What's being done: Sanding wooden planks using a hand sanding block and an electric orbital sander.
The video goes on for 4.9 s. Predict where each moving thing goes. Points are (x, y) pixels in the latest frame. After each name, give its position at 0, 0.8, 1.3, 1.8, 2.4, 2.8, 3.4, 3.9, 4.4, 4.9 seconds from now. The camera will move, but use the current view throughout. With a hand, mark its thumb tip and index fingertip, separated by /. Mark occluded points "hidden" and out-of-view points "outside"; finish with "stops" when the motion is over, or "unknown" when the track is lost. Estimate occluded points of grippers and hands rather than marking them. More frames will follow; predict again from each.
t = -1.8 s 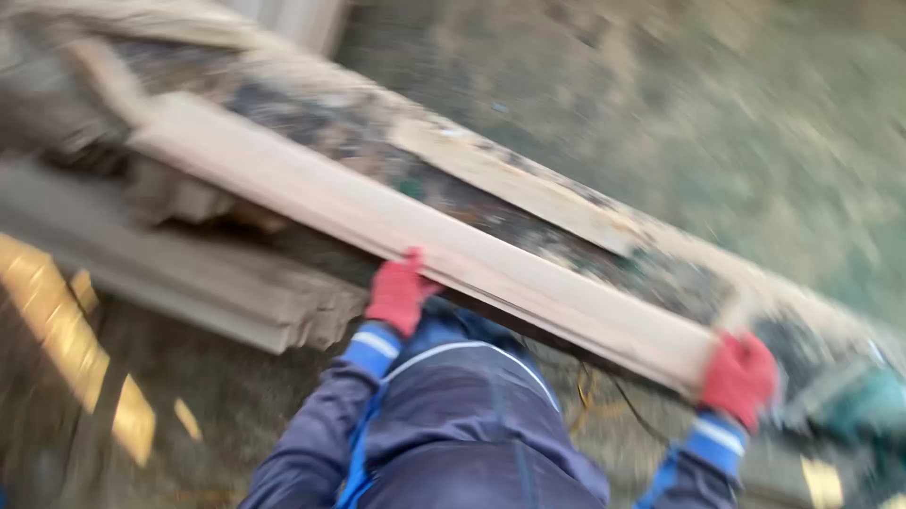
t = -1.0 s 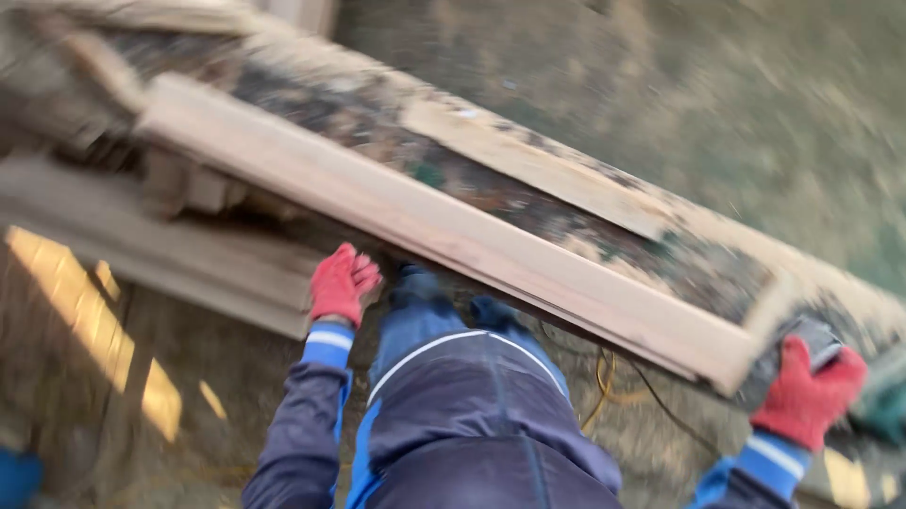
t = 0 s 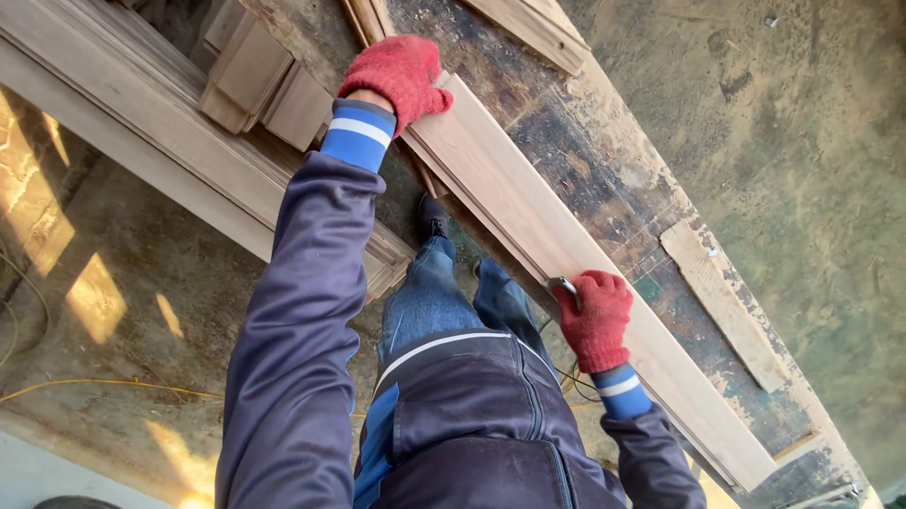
long pale grooved wooden plank: (566, 257) (581, 283) (578, 286) (571, 273) (550, 274) (548, 272) (549, 279) (549, 277) (554, 280) (555, 282)
small grey hand sanding block: (563, 287) (445, 151) (454, 162) (574, 286) (594, 314) (667, 390) (656, 377) (634, 360) (674, 405) (739, 481)
left hand: (445, 102)/(425, 77) (456, 114)/(426, 95) (459, 107)/(432, 86) (449, 99)/(418, 81) (613, 239)/(621, 184) (616, 240)/(623, 188) (615, 236)/(621, 185) (622, 238)/(626, 189) (619, 237)/(631, 189) (606, 229)/(625, 186)
right hand: (557, 290)/(569, 286) (433, 156)/(457, 158) (443, 164)/(468, 168) (561, 284)/(576, 290) (592, 316)/(600, 313) (656, 382)/(664, 385) (651, 376)/(661, 377) (640, 369)/(648, 363) (676, 399)/(685, 412) (742, 481)/(747, 486)

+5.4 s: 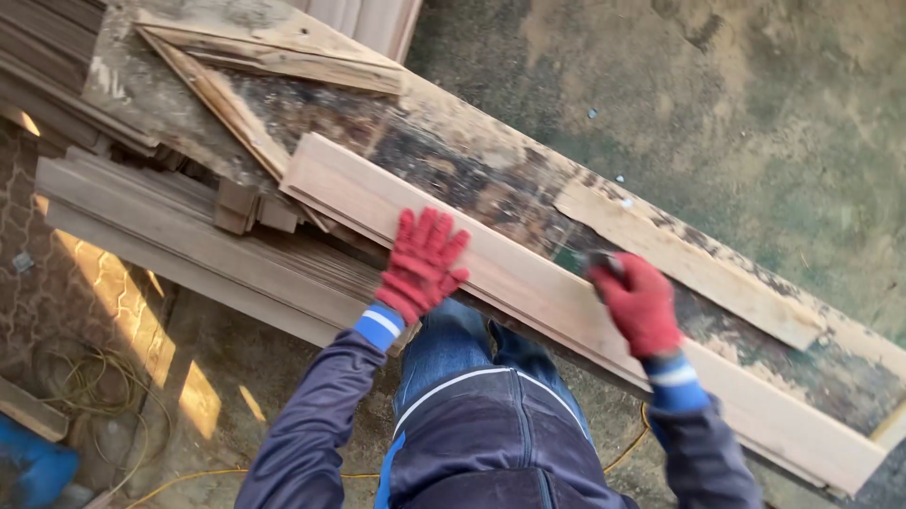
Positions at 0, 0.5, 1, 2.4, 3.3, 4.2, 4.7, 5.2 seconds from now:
long pale grooved wooden plank: (555, 297) (504, 274) (486, 269) (489, 261) (535, 288) (528, 276) (548, 282) (566, 295)
small grey hand sanding block: (606, 263) (448, 196) (348, 145) (437, 188) (592, 268) (558, 259) (689, 321) (635, 293)
left hand: (470, 274)/(469, 232) (466, 285)/(470, 243) (471, 278)/(455, 244) (461, 273)/(460, 234) (537, 316)/(544, 294) (564, 323)/(584, 316) (604, 333)/(584, 309) (634, 330)/(599, 289)
right hand: (589, 276)/(599, 268) (447, 208)/(449, 200) (343, 151)/(356, 149) (436, 195)/(445, 192) (583, 277)/(592, 274) (557, 268)/(569, 263) (685, 331)/(694, 329) (637, 305)/(644, 303)

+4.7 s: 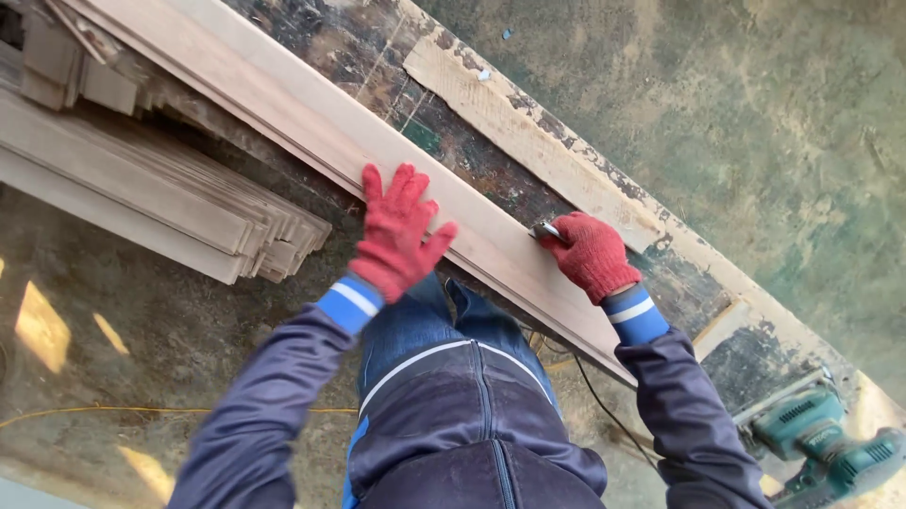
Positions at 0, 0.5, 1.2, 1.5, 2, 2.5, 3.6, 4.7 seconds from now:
long pale grooved wooden plank: (396, 170) (419, 188) (409, 179) (406, 176) (410, 184) (418, 198) (394, 180) (412, 186)
small grey hand sanding block: (546, 230) (498, 198) (580, 265) (598, 278) (684, 336) (657, 356) (622, 283) (628, 295)
left hand: (453, 230)/(436, 205) (489, 233)/(452, 183) (491, 232)/(453, 182) (487, 231)/(453, 182) (489, 229)/(455, 181) (498, 223)/(491, 197) (493, 205)/(472, 162) (494, 199)/(472, 156)
right hand: (541, 240)/(551, 239) (498, 211)/(507, 210) (577, 270)/(587, 271) (594, 284)/(603, 284) (675, 343)/(680, 342) (650, 355)/(658, 359) (617, 285)/(617, 281) (626, 293)/(629, 286)

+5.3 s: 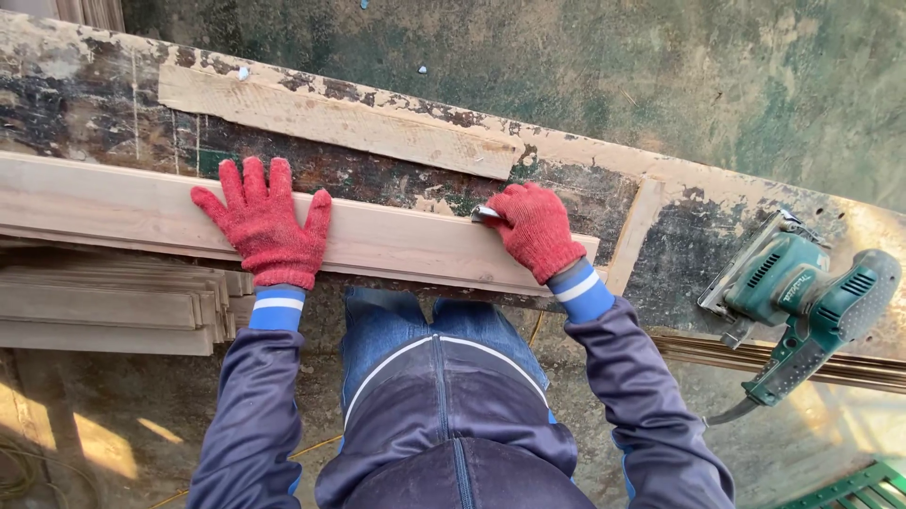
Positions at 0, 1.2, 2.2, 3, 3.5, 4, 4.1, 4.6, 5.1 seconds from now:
long pale grooved wooden plank: (234, 219) (233, 217) (174, 221) (130, 207) (127, 211) (151, 214) (156, 215) (216, 221) (229, 223)
small grey hand sanding block: (487, 213) (574, 241) (473, 287) (276, 259) (364, 272) (509, 284) (479, 280) (474, 281) (562, 292)
left hand: (327, 192)/(281, 161) (326, 192)/(281, 161) (294, 196)/(251, 153) (251, 198)/(221, 154) (252, 201)/(221, 157) (252, 202)/(226, 158) (254, 202)/(229, 158) (410, 215)/(407, 166) (446, 229)/(433, 180)
right hand: (483, 214)/(494, 211) (575, 239)/(574, 235) (487, 296)/(482, 285) (299, 259)/(293, 256) (382, 277)/(376, 269) (514, 290)/(513, 282) (498, 284)/(495, 280) (483, 285)/(483, 278) (567, 294)/(570, 292)

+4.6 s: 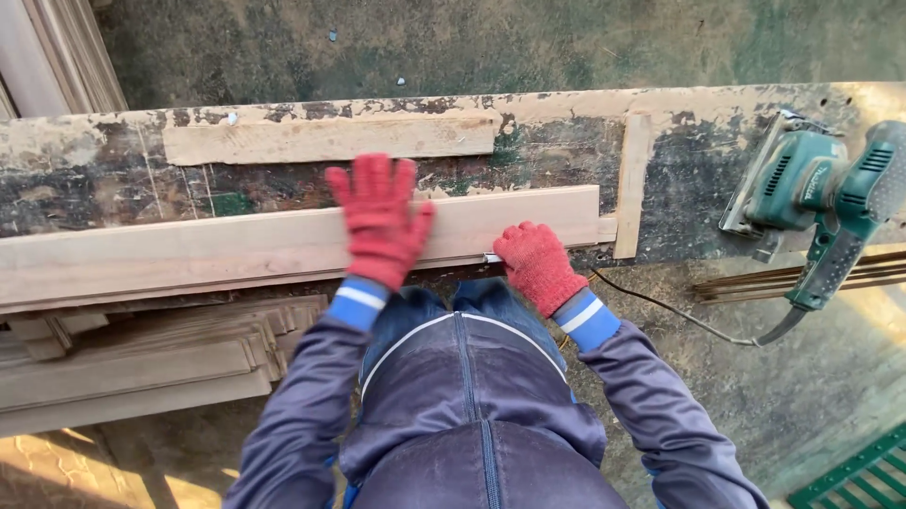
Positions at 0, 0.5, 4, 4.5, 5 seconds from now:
long pale grooved wooden plank: (248, 250) (259, 248) (244, 483) (94, 477) (65, 427)
small grey hand sanding block: (494, 257) (582, 249) hidden hidden hidden
left hand: (418, 207)/(403, 161) (453, 211)/(431, 168) (269, 455)/(277, 447) (152, 458)/(157, 455) (150, 424)/(154, 422)
right hand: (504, 259)/(502, 252) (588, 249)/(591, 245) (453, 459)/(454, 449) (296, 467)/(300, 463) (265, 425)/(280, 413)

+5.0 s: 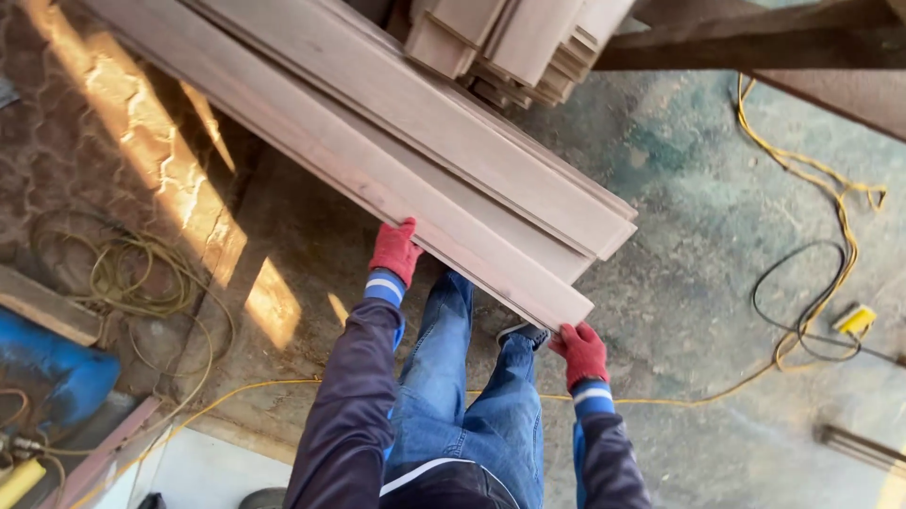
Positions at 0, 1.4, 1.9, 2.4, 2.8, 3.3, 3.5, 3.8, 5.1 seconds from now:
long pale grooved wooden plank: (347, 153) (354, 87) stops
left hand: (408, 219)/(397, 217) (494, 255)/(476, 238) (817, 472)/(813, 447) outside outside outside outside outside outside
right hand: (567, 324)/(576, 319) (613, 386)/(617, 373) outside outside outside outside outside outside unknown

